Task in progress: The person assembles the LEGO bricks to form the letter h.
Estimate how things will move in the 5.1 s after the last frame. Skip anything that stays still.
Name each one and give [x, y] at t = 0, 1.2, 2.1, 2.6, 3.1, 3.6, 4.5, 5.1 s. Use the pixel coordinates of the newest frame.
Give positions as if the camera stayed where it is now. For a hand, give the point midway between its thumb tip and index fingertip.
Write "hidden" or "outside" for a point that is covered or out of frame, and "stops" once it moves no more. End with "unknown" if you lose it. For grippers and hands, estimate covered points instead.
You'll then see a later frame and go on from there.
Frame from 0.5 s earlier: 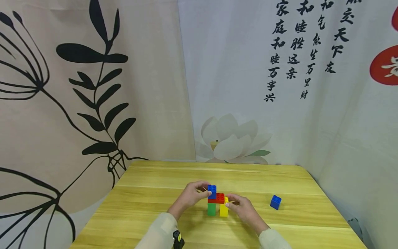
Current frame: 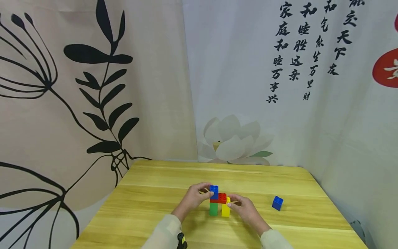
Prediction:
blue square LEGO brick: [277, 203] [277, 203] [277, 203] [278, 203] [266, 196] [247, 187] [220, 181] [216, 183]
right hand: [223, 199] [242, 191] [279, 198] [276, 200] [264, 194] [245, 185] [218, 179] [213, 181]

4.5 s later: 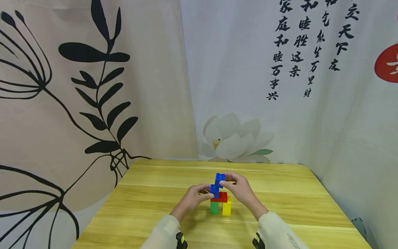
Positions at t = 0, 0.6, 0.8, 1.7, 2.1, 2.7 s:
right hand: [217, 178] [212, 180] [212, 181] [213, 182] [224, 190] [225, 200]

